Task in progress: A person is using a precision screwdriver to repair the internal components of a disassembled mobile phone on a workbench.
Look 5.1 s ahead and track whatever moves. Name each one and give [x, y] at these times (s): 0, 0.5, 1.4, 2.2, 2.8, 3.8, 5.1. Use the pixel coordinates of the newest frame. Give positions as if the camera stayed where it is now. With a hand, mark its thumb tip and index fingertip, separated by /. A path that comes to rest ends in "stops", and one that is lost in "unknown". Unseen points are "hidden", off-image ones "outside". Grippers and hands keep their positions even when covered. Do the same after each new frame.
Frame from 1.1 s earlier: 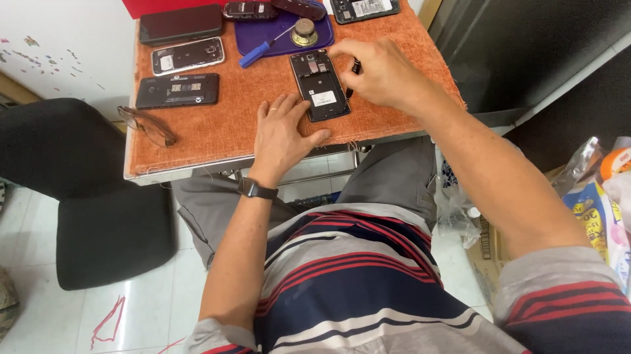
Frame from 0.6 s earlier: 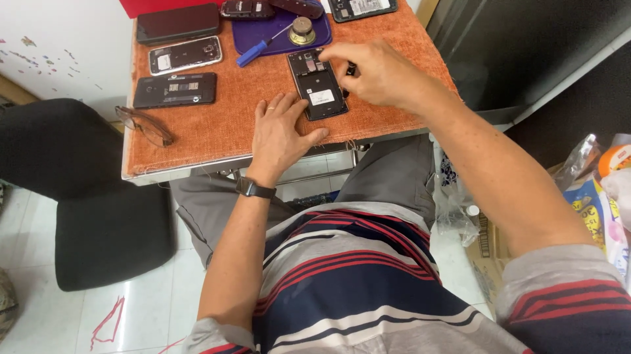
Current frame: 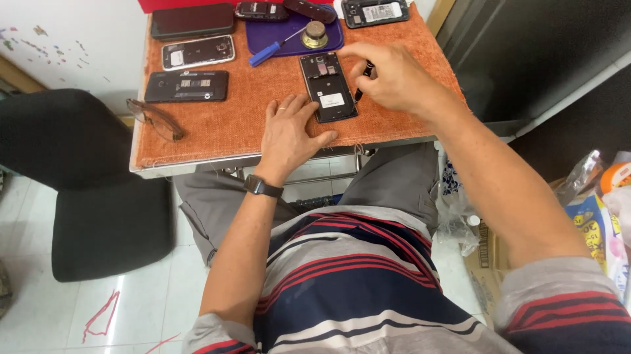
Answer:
black precision screwdriver: [364, 79] [363, 82] [381, 66] [372, 64] [366, 62] hidden hidden
left hand: [336, 133]/[318, 107] [335, 129]/[317, 104] [333, 115]/[316, 83] [328, 90]/[314, 72] [330, 91]/[315, 68] [330, 100]/[319, 86] [329, 102]/[320, 86]
right hand: [361, 76]/[340, 56] [355, 77]/[342, 63] [380, 75]/[366, 57] [374, 72]/[366, 59] [377, 71]/[355, 59] [359, 72]/[346, 61] [356, 68]/[342, 55]

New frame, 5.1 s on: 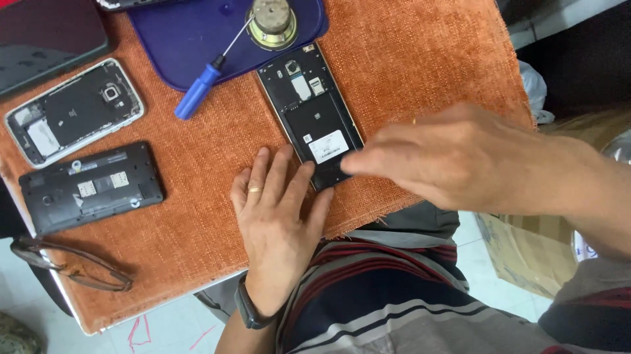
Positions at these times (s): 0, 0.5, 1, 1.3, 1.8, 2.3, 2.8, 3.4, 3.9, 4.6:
black precision screwdriver: hidden hidden hidden hidden hidden outside outside outside [349, 33] [378, 145]
left hand: [330, 187]/[310, 164] [331, 205]/[306, 169] [332, 205]/[303, 169] [332, 206]/[303, 163] [333, 201]/[308, 162] [334, 202]/[306, 164] [333, 201]/[305, 166] [331, 200]/[299, 167] [325, 200]/[288, 170] [325, 217]/[285, 172]
right hand: [378, 167]/[353, 158] [370, 162]/[355, 148] [373, 157]/[352, 148] [370, 163]/[355, 154] [386, 164]/[345, 158] outside outside outside outside [375, 133]/[376, 101]

